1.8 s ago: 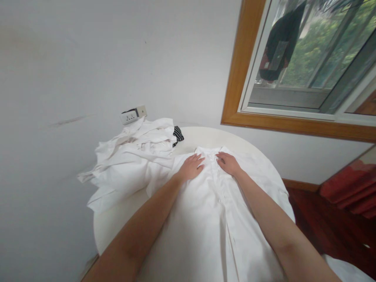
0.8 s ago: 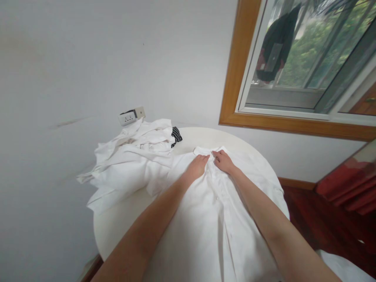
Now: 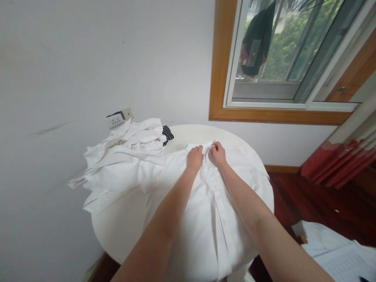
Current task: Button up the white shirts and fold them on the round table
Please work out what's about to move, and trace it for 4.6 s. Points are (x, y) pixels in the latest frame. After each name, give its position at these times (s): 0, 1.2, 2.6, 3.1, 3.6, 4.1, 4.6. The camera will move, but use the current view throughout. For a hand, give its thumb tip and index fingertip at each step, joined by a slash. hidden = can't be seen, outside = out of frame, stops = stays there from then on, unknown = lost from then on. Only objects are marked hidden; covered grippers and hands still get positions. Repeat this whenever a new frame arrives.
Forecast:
right hand: (214, 147)/(211, 146) (209, 153)/(208, 155) (210, 154)/(207, 154) (210, 155)/(207, 155) (209, 154)/(206, 155) (208, 151)/(205, 153) (206, 153)/(203, 155)

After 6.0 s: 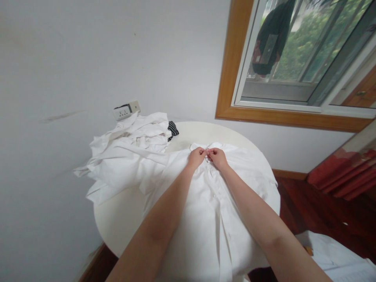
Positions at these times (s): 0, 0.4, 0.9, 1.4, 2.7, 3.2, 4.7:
left hand: (207, 150)/(205, 154) (205, 150)/(205, 154) (204, 150)/(205, 153) (204, 150)/(203, 148) (204, 152)/(205, 147) (204, 151)/(206, 146) (205, 153)/(208, 146)

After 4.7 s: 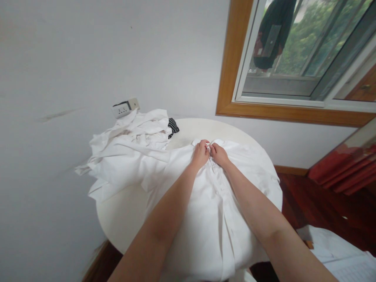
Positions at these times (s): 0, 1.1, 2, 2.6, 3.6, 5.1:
left hand: (206, 150)/(209, 143) (208, 150)/(207, 144) (207, 151)/(208, 145) (200, 149)/(201, 145) (203, 150)/(207, 146) (204, 148)/(203, 143)
right hand: (211, 146)/(210, 150) (211, 145)/(210, 150) (212, 145)/(211, 151) (223, 148)/(224, 143) (216, 150)/(212, 148) (215, 146)/(212, 146)

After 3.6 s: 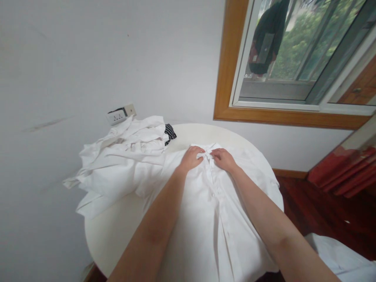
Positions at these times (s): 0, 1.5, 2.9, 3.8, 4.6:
left hand: (201, 157)/(205, 152) (202, 155)/(201, 149) (202, 162)/(202, 154) (204, 163)/(207, 161) (205, 161)/(206, 161)
right hand: (215, 156)/(211, 154) (213, 152)/(210, 152) (215, 158)/(213, 161) (210, 163)/(210, 161) (212, 162)/(211, 163)

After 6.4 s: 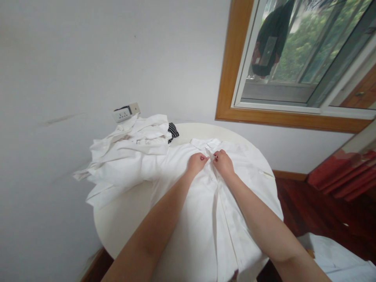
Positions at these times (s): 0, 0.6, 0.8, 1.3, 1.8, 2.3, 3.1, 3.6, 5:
right hand: (215, 159)/(213, 157) (213, 159)/(210, 158) (212, 162)/(209, 160) (212, 160)/(208, 161) (210, 160)/(209, 160) (209, 160)/(208, 161) (207, 157)/(207, 159) (209, 154)/(209, 160) (216, 161)/(215, 159)

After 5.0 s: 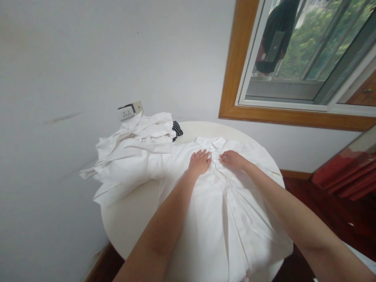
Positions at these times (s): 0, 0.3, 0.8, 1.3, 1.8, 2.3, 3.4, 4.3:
left hand: (210, 159)/(211, 153) (210, 159)/(210, 153) (210, 158)/(207, 151) (209, 158)/(207, 151) (209, 159)/(207, 152) (209, 159)/(208, 152) (204, 163)/(202, 155) (211, 164)/(206, 156)
right hand: (221, 160)/(220, 157) (213, 151)/(214, 151) (212, 153)/(212, 150) (211, 151)/(212, 151) (211, 153)/(211, 150) (226, 151)/(225, 149) (231, 157)/(229, 155) (223, 162)/(222, 155)

